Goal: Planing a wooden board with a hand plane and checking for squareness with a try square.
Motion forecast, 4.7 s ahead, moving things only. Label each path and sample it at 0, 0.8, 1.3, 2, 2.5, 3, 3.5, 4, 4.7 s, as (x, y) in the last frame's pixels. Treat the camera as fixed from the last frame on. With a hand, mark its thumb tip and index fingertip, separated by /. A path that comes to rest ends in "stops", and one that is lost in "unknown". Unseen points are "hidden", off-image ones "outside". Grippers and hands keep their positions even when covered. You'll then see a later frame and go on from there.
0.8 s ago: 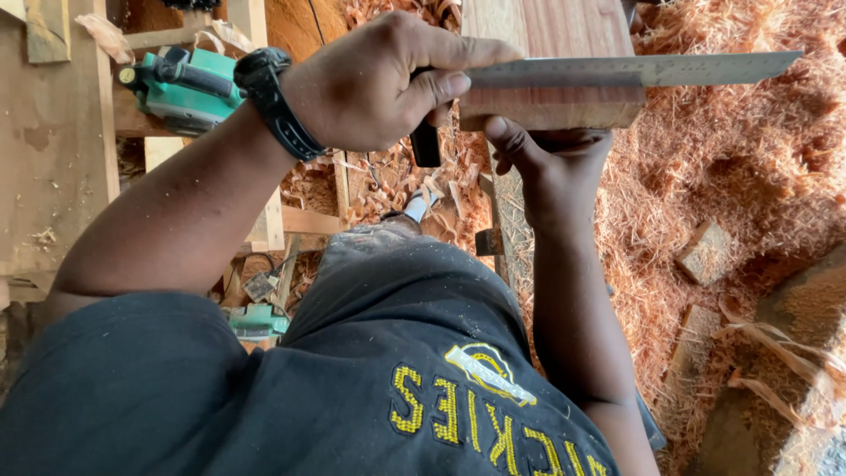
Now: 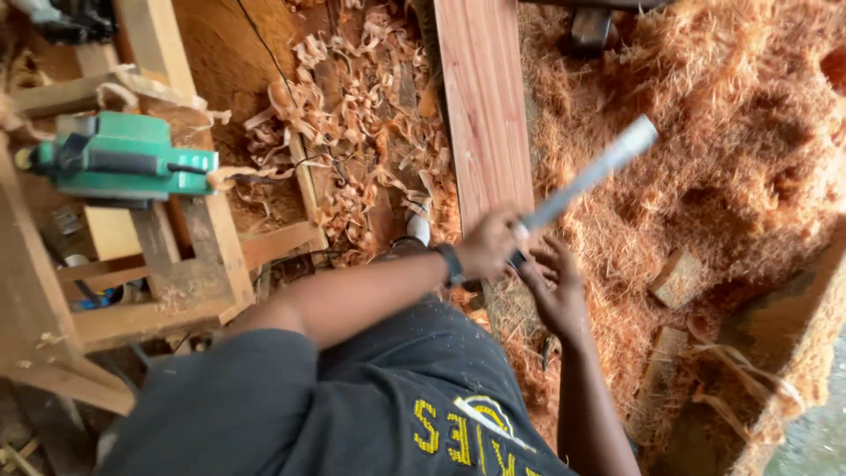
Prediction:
metal try square with black handle: (571, 189) (589, 246) stops
long wooden hand plane: (591, 24) outside outside (537, 247) (528, 190) (490, 232) (465, 87) (466, 123) (428, 28)
left hand: (516, 226)/(530, 218) (511, 239)/(529, 229) (470, 44)/outside (555, 320)/(535, 260) (543, 224)/(517, 187) (511, 300)/(488, 253) (490, 132)/(471, 104) (485, 176)/(467, 130) (446, 35)/(425, 40)
right hand: (519, 265)/(548, 238) outside outside (531, 300)/(536, 263) (529, 208)/(526, 189) (503, 291)/(497, 254) (471, 135)/(478, 109) (496, 171)/(482, 144) (460, 35)/(466, 39)

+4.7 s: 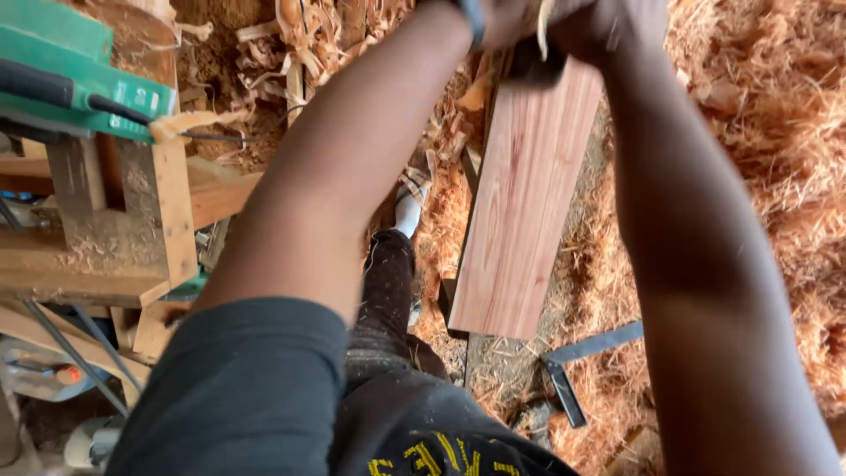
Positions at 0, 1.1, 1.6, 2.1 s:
long wooden hand plane: (542, 33) (604, 42) outside outside
long curled wood shaving: (545, 26) (545, 26) outside hidden
left hand: (559, 48)/(522, 40) (585, 105)/(567, 79) outside (382, 193)/(360, 152)
right hand: (564, 44)/(568, 51) (568, 106)/(605, 104) outside outside

